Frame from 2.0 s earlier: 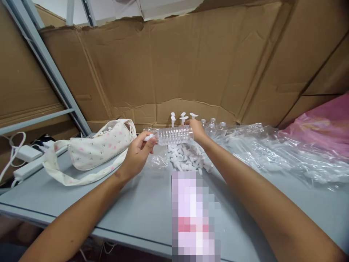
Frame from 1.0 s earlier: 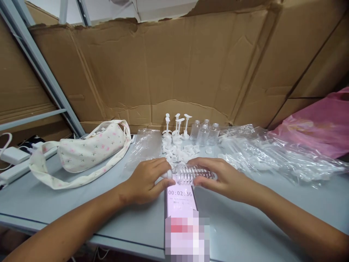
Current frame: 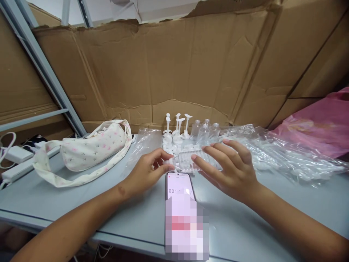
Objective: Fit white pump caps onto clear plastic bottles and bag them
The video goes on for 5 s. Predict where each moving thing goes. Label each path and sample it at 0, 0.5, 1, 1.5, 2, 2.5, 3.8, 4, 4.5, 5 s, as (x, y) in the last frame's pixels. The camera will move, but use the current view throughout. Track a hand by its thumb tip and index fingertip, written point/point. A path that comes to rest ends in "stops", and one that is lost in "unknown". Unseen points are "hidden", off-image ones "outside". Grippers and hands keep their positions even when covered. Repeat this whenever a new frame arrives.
clear ribbed plastic bottle: (193, 160) (195, 163) (225, 146) (207, 155) (221, 140) (212, 139) stops
small white nozzle cap: (171, 162) (172, 165) (173, 167) (171, 163) (171, 162) (162, 158) hidden hidden hidden hidden
left hand: (175, 165)/(172, 162) (174, 158)/(169, 175) (175, 155)/(176, 156) (170, 153)/(169, 166) (168, 158)/(170, 159) (159, 161)/(163, 158) (158, 157)/(157, 151) (159, 157)/(158, 151) (159, 154)/(159, 150) (160, 155)/(160, 152)
right hand: (199, 161)/(195, 159) (199, 161)/(188, 163) (214, 148)/(208, 147) (205, 156)/(196, 151) (217, 142)/(224, 137) (209, 144)/(216, 144) (244, 143)/(254, 148) (238, 144)/(246, 146) (227, 151)/(241, 158) (229, 147)/(239, 149)

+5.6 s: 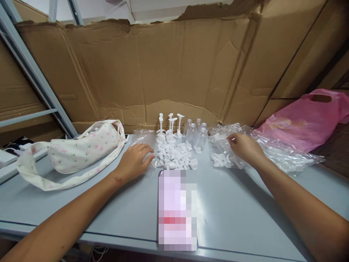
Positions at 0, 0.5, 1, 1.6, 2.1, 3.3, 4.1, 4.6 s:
clear plastic bag: (245, 146) (253, 110) (178, 154) (185, 158) (183, 158) (182, 141) (213, 121) (228, 121)
clear ribbed bottle with white pump: hidden (260, 119) (185, 160) (185, 162) (183, 160) (185, 139) (159, 125) (145, 115)
left hand: (153, 156)/(154, 154) (158, 155)/(160, 155) (152, 150)/(156, 144) (162, 167)/(165, 167) (161, 162)/(164, 157) (159, 155)/(155, 131) (139, 136)/(133, 122) (121, 129)/(123, 113)
right hand: (229, 141)/(228, 142) (278, 113)/(274, 107) (201, 153)/(191, 155) (200, 154)/(193, 156) (198, 159)/(191, 160) (217, 133)/(200, 137) (235, 121)/(229, 119) (238, 123)/(236, 120)

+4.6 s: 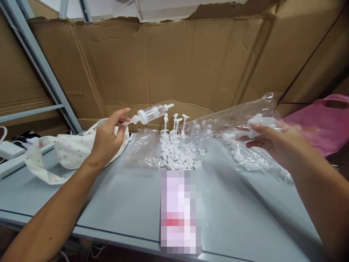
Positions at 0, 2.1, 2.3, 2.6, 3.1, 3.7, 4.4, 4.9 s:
clear plastic bag: (237, 124) hidden (271, 80) (253, 95) (196, 132) (191, 136) (175, 150) (179, 155)
clear ribbed bottle with white pump: (153, 114) (185, 140) (191, 150) (195, 152) (192, 153) stops
left hand: (127, 127)/(130, 111) (157, 148)/(165, 145) (164, 153)/(175, 152) (169, 155)/(176, 154) (170, 156)/(176, 156) (162, 147)/(163, 142) (138, 125)/(158, 135) (157, 141)/(159, 142)

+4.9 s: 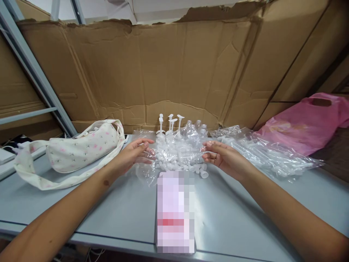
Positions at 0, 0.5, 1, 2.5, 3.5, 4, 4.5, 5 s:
clear plastic bag: (173, 156) (178, 152) (179, 149) (188, 202) (177, 205) (164, 194) (179, 173) (185, 156)
left hand: (151, 143)/(153, 143) (162, 168)/(158, 165) (165, 165)/(159, 165) (164, 160)/(165, 169) (160, 158)/(155, 172) (150, 146)/(151, 157) (158, 154)/(155, 166) (162, 162)/(163, 172)
right hand: (205, 145)/(205, 145) (213, 138)/(210, 139) (206, 142)/(199, 149) (187, 162)/(191, 170) (194, 153)/(197, 161) (189, 166)/(187, 165) (197, 152)/(195, 153) (198, 151)/(196, 156)

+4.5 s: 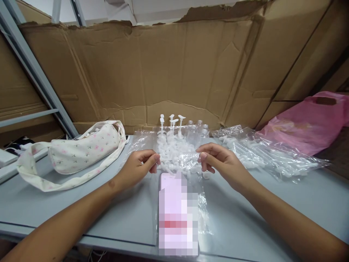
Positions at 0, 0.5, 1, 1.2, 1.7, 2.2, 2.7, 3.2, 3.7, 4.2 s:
clear plastic bag: (182, 175) (187, 157) (194, 149) (189, 142) (192, 132) (181, 131) (176, 137) (178, 127) (179, 129) (167, 139)
left hand: (160, 155)/(157, 168) (164, 163)/(165, 173) (168, 168)/(172, 168) (167, 166)/(170, 165) (164, 170)/(166, 140) (166, 169)/(172, 168) (169, 179)/(177, 169) (165, 171)/(180, 164) (161, 169)/(174, 157) (158, 157)/(161, 141)
right hand: (200, 153)/(197, 154) (200, 152)/(199, 157) (197, 154)/(194, 159) (192, 162)/(185, 155) (196, 156)/(192, 155) (202, 160)/(182, 155) (186, 172)/(182, 169) (188, 170)/(183, 167) (189, 169)/(186, 163) (185, 173)/(182, 167)

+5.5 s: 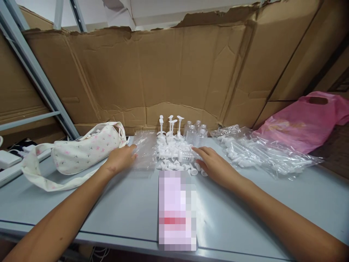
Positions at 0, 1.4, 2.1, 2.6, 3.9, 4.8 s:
clear ribbed bottle with white pump: (187, 155) (198, 150) (187, 156) (185, 154) (164, 137) (166, 137)
left hand: (136, 154)/(136, 148) (170, 174)/(169, 163) (159, 159)/(157, 170) (158, 156)/(152, 167) (139, 139)/(141, 147) (139, 139)/(140, 147)
right hand: (199, 159)/(191, 149) (193, 158)/(189, 149) (205, 147)/(196, 140) (206, 148)/(199, 136) (182, 135)/(180, 139) (177, 132)/(180, 135)

